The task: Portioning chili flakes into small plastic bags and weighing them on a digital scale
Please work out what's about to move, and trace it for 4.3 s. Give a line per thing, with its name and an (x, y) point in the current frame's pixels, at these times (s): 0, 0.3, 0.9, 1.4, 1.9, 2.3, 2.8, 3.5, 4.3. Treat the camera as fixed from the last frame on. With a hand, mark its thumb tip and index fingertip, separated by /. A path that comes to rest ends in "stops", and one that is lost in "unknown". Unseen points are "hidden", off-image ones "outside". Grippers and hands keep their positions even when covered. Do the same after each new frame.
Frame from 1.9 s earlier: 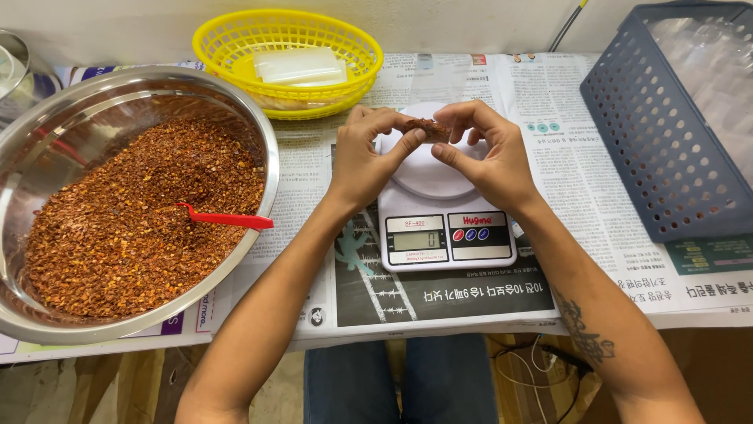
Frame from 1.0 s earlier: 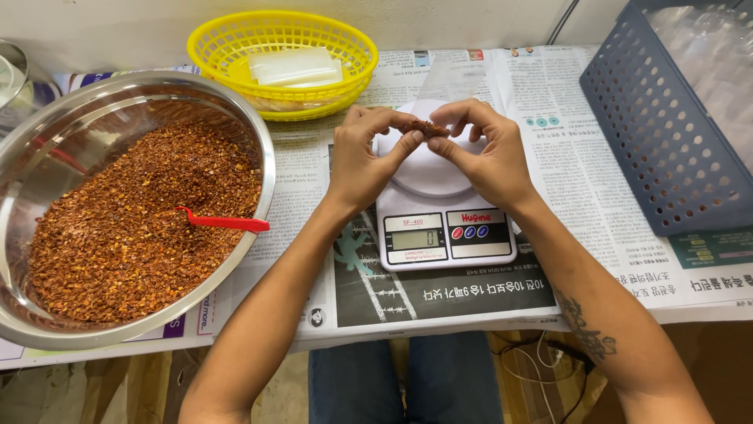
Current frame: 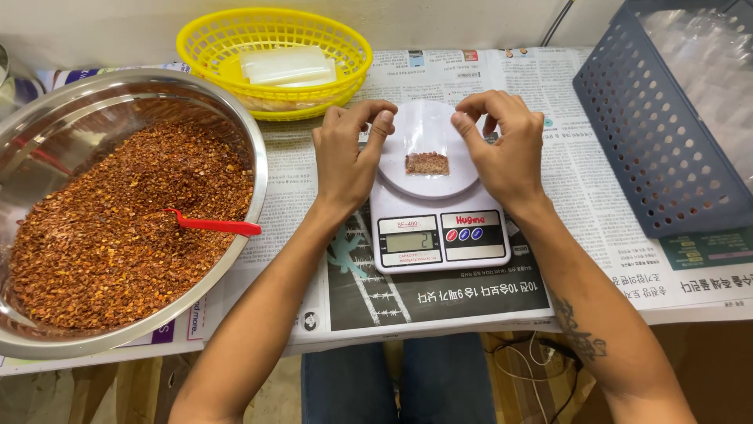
small clear plastic bag of chili flakes: (426, 144) (426, 144) (426, 144) (426, 144) (436, 146) (525, 134) outside outside hidden
left hand: (389, 110)/(395, 110) (376, 99)/(393, 104) (394, 107)/(400, 106) (392, 127)/(394, 114) (436, 142)/(404, 80) (472, 172)/(473, 161) (727, 89)/outside (712, 110)/(671, 116) outside
right hand: (451, 113)/(458, 112) (475, 89)/(461, 122) (469, 96)/(457, 125) (465, 98)/(460, 115) (442, 136)/(481, 77) (528, 140)/(537, 130) outside outside (703, 142)/(690, 145)

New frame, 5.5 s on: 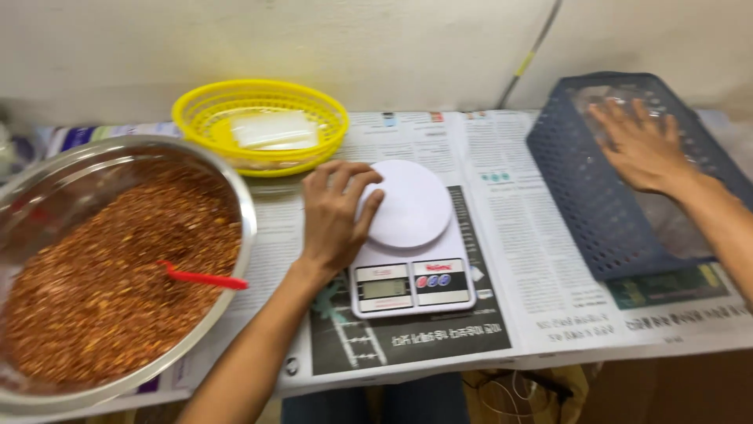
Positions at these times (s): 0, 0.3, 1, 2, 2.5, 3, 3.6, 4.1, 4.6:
small clear plastic bag: hidden hidden (276, 133) (383, 175) (382, 191) (377, 189) (380, 202) (389, 181) (379, 175)
left hand: (382, 193)/(380, 181) (370, 199)/(358, 211) (334, 220)/(333, 230) (389, 203)/(354, 148) (378, 190)/(375, 184) (372, 184)/(371, 188) (371, 190)/(373, 211) (394, 201)/(380, 179) (381, 191)/(364, 175)

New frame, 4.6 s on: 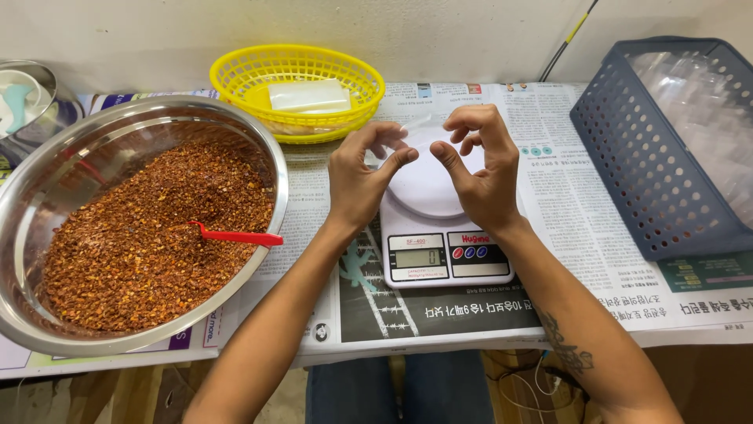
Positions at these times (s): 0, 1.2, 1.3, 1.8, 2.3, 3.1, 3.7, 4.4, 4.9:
small clear plastic bag: (421, 130) (420, 133) (420, 131) (425, 148) (421, 156) (424, 149) (418, 139) (389, 149) (270, 211)
left hand: (421, 149)/(403, 132) (401, 133)/(378, 98) (403, 138)/(383, 103) (414, 147)/(398, 107) (413, 163)/(413, 107) (420, 159)/(420, 126) (406, 151)/(409, 115) (415, 164)/(398, 135) (251, 199)/(253, 184)
right hand: (433, 138)/(447, 126) (452, 124)/(456, 130) (442, 132)/(448, 123) (452, 131)/(418, 149) (460, 134)/(407, 160) (461, 138)/(404, 154) (473, 141)/(401, 148) (476, 107)/(460, 98) (400, 138)/(394, 139)

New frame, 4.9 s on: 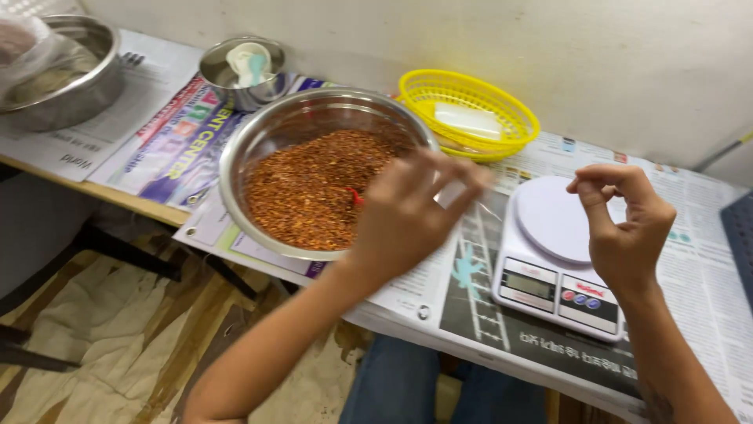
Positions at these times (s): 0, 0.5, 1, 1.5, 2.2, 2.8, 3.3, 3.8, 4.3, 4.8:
small clear plastic bag: (480, 198) (288, 94) (268, 90) (267, 86) (277, 95) (284, 102) stops
red plastic spoon: (356, 197) (391, 210) (398, 100) (355, 155) (360, 140) (436, 186) (380, 110) (417, 195) (434, 123) (376, 145)
left hand: (465, 185)/(481, 174) (295, 93)/(277, 78) (288, 92)/(264, 81) (287, 89)/(261, 80) (297, 102)/(269, 88) (303, 110)/(275, 91) (305, 112)/(280, 93) (305, 113)/(281, 97) stops
right hand: (584, 179)/(580, 177) (378, 215)/(380, 204) (366, 113)/(365, 99) (339, 148)/(310, 171) (320, 148)/(310, 150) (394, 185)/(392, 184) (345, 106)/(362, 112) (371, 197)/(384, 201) (406, 126)/(415, 137) (348, 137)/(350, 150)

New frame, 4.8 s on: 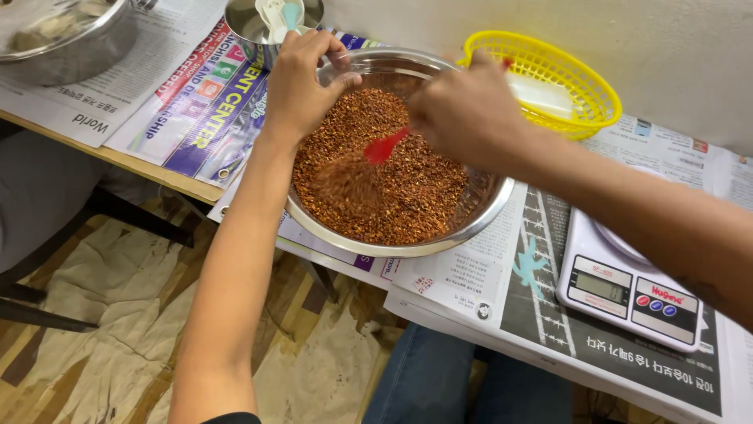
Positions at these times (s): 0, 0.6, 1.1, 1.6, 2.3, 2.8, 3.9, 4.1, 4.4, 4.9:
red plastic spoon: (426, 118) (400, 128) (405, 68) (440, 109) (449, 96) (412, 126) (434, 104) (448, 107) (481, 144) (448, 59)
left hand: (366, 81)/(342, 62) (359, 76)/(336, 59) (345, 69)/(334, 53) (347, 74)/(333, 59) (352, 91)/(344, 69) (353, 93)/(345, 73) (349, 92)/(341, 72) (348, 93)/(342, 72) (349, 95)/(344, 74) (342, 94)/(343, 81)
right hand: (420, 112)/(419, 127) (384, 136)/(384, 146) (382, 86)/(397, 80) (427, 119)/(428, 125) (436, 102)/(442, 107) (398, 130)/(410, 146) (424, 106)/(429, 117) (432, 105)/(445, 124) (465, 157)/(484, 158) (438, 64)/(446, 75)

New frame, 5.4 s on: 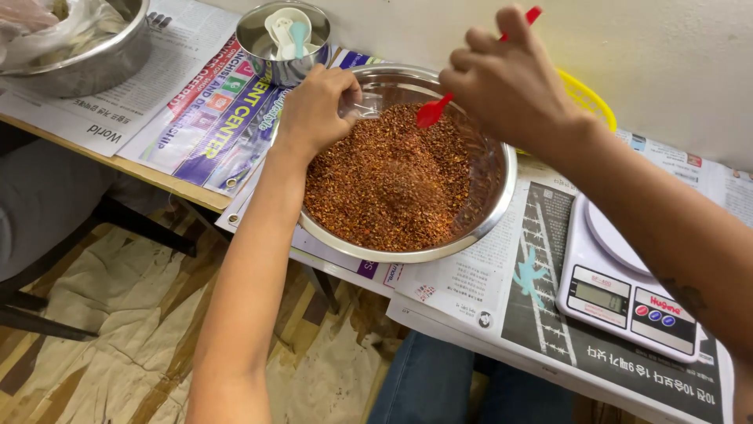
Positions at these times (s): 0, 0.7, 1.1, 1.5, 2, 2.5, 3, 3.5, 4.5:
small clear plastic bag: (360, 104) (370, 109) (378, 104) (368, 105) (374, 108) (378, 113) (379, 109) (366, 103) (362, 111)
red plastic spoon: (468, 80) (459, 107) (483, 70) (424, 73) (460, 128) (475, 101) (447, 78) (490, 42) (458, 181)
left hand: (352, 114)/(356, 102) (358, 116)/(356, 94) (366, 117)/(366, 103) (373, 121)/(374, 101) (366, 122)/(365, 108) (367, 126)/(366, 111) (370, 125)/(372, 115) (382, 120)/(380, 107) (383, 130)/(385, 110)
right hand: (459, 92)/(458, 93) (453, 111)/(448, 111) (475, 71)/(474, 69) (402, 67)/(421, 84) (454, 136)/(455, 140) (472, 107)/(467, 103) (440, 83)/(435, 80) (490, 25)/(476, 41) (400, 49)/(405, 72)

